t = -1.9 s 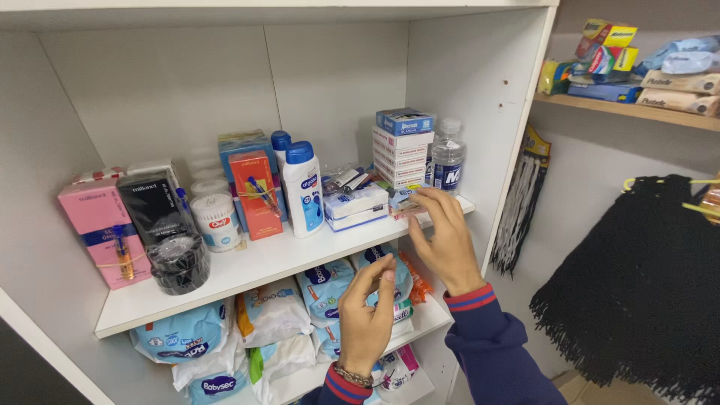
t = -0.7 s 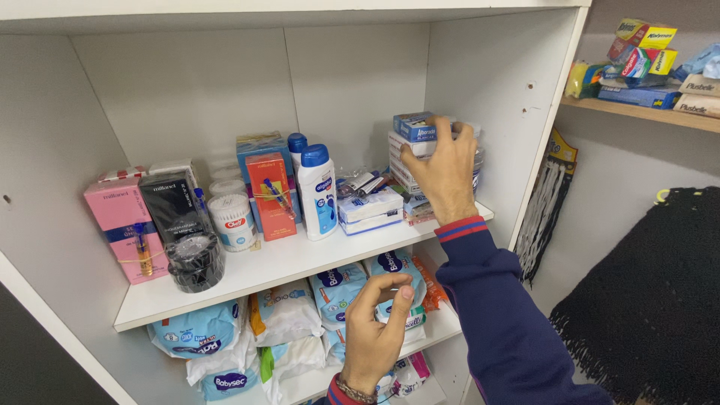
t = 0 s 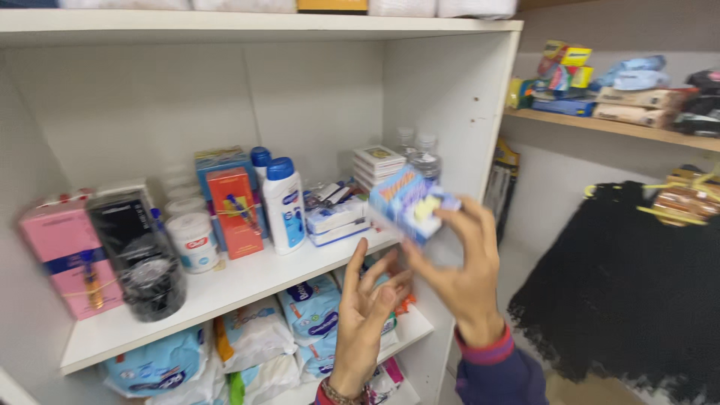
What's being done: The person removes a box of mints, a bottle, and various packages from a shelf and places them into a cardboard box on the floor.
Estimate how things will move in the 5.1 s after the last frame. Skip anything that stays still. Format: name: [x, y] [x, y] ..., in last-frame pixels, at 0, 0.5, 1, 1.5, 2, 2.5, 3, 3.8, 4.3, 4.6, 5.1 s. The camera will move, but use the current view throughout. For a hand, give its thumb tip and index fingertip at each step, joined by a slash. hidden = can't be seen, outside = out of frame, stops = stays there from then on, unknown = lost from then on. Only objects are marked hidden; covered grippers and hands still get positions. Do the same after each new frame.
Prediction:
blue and white mint boxes: [414, 204] [508, 380] outside outside outside outside outside outside outside stops
left hand: [389, 290]/[363, 241] [504, 404]/[479, 348] outside outside outside outside outside outside outside outside [483, 351]/[484, 343]
right hand: [409, 241]/[439, 213] outside outside outside outside outside outside outside outside outside [484, 357]/[481, 348]

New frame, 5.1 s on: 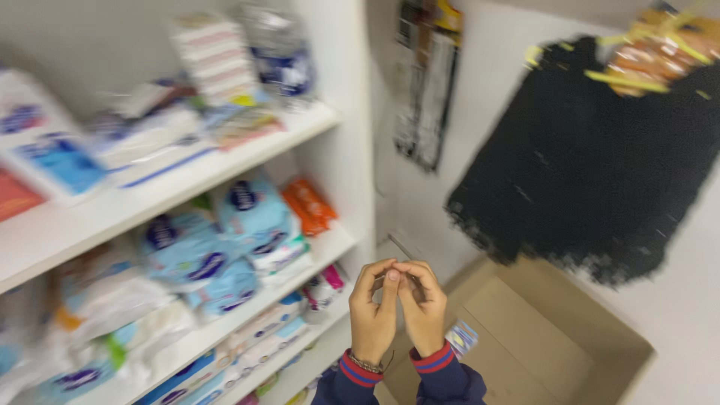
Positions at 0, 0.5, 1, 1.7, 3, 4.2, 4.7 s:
small clear bottle with blue label: [281, 56] [281, 56] [281, 56] [299, 62] [490, 391] [476, 357] [476, 357]
left hand: [392, 274]/[396, 263] [256, 252]/[254, 227] [232, 235]/[259, 216] [280, 233]/[297, 216] [487, 367]/[503, 368] [427, 293]/[430, 286] [304, 228]/[317, 217]
right hand: [398, 276]/[394, 268] [272, 236]/[262, 222] [278, 95]/[281, 62] [272, 69]/[306, 3] [504, 379]/[513, 370] [452, 291]/[441, 286] [305, 127]/[292, 112]

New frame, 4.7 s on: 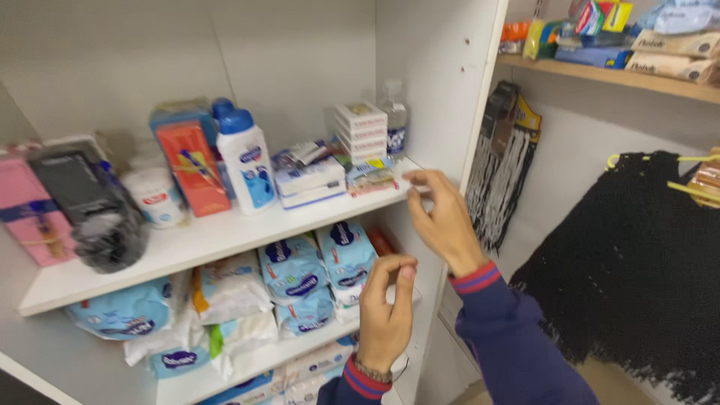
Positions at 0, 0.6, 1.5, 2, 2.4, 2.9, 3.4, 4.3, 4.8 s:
small clear bottle with blue label: [393, 120] [402, 132] [458, 218] outside outside outside hidden hidden hidden
left hand: [405, 269]/[414, 263] [375, 297]/[378, 291] [445, 266]/[418, 217] outside/[537, 384] outside outside outside [369, 268]/[369, 255] [362, 261]/[366, 252]
right hand: [413, 190]/[403, 177] [383, 89]/[386, 68] [476, 240]/[504, 211] outside/[543, 397] outside outside outside/[541, 397] [364, 160]/[393, 113] [353, 150]/[368, 111]

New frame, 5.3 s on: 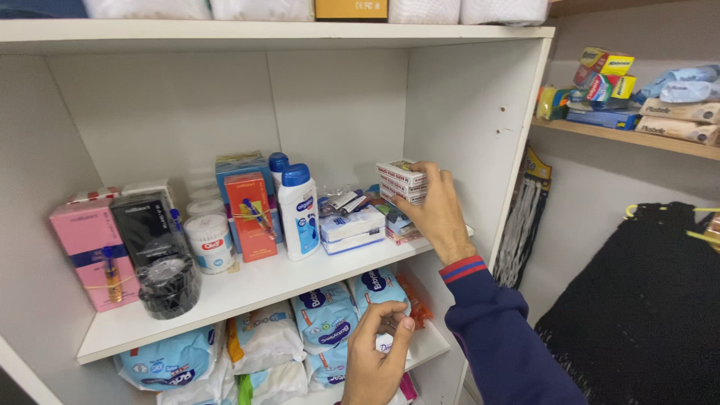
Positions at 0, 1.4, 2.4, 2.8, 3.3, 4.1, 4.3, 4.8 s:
stack of small white boxes: [402, 183] outside outside outside outside stops
left hand: [407, 319]/[408, 306] outside outside outside outside [476, 362]/[466, 331] [412, 306]/[424, 302] [394, 305]/[398, 297]
right hand: [396, 200]/[413, 169] outside outside outside outside [455, 374]/[440, 357] [410, 334]/[408, 317] [372, 239]/[398, 201]

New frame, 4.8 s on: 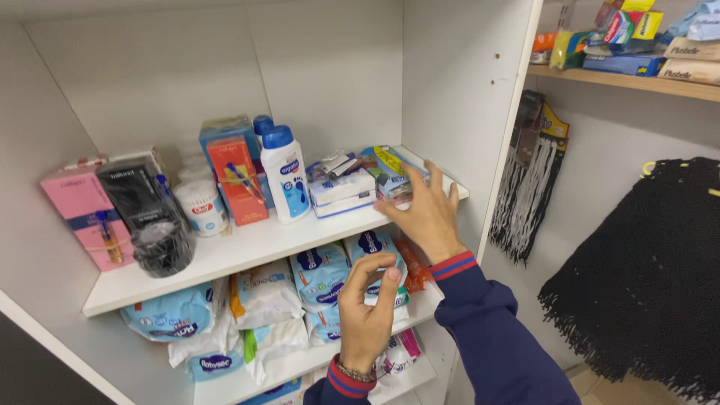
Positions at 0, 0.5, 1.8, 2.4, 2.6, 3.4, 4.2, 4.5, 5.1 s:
blue and yellow plastic-wrapped packs: [390, 174] [410, 182] [558, 374] outside outside outside stops
left hand: [392, 270]/[397, 262] [401, 277]/[405, 271] [529, 380]/[527, 388] outside outside outside [513, 355]/[490, 330] [443, 296]/[450, 304] [368, 280]/[371, 277]
right hand: [375, 204]/[402, 164] [407, 212]/[422, 182] outside/[553, 378] outside outside outside [513, 360]/[475, 336] [448, 316]/[470, 348] [333, 218]/[343, 151]

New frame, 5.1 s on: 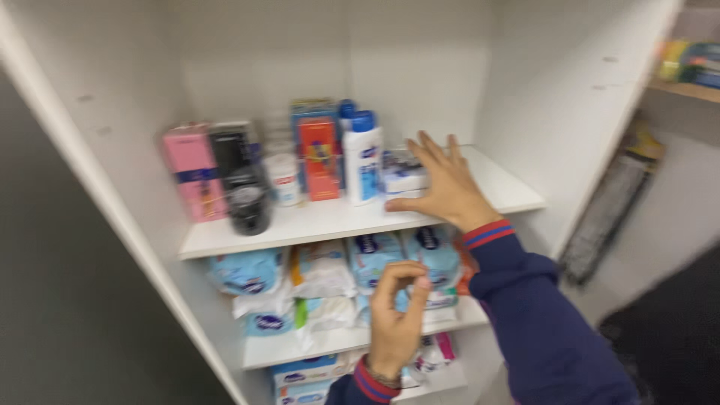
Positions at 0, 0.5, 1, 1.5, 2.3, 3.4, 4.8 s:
bunch of white and blue plastic packages: [403, 174] [405, 176] [426, 199] [437, 215] [450, 253] outside outside
left hand: [422, 279]/[425, 276] [426, 285]/[427, 283] [414, 252]/[434, 246] [382, 198]/[448, 230] [430, 211]/[450, 225] outside outside
right hand: [389, 210]/[408, 142] [393, 203]/[407, 161] [426, 231]/[436, 183] [438, 258]/[451, 203] [445, 307]/[460, 248] outside outside

